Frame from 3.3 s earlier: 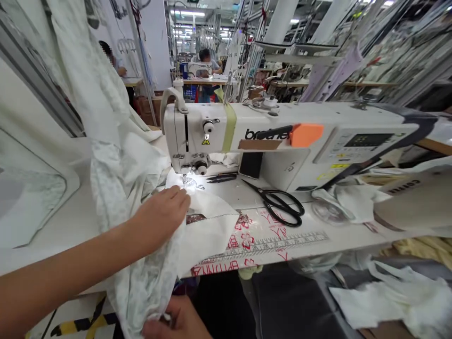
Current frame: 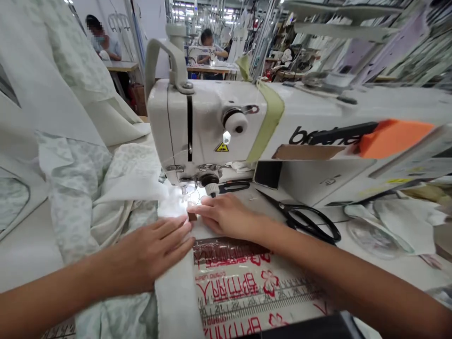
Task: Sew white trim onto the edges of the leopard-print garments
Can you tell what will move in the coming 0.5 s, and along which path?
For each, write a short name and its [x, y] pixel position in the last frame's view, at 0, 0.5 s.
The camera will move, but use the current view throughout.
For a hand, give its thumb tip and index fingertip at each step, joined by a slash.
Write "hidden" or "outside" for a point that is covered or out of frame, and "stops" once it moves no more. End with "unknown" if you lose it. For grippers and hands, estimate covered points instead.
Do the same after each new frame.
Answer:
pale leopard-print garment with white trim: [113, 218] [126, 216]
left hand: [169, 258]/[193, 241] [158, 286]/[195, 272]

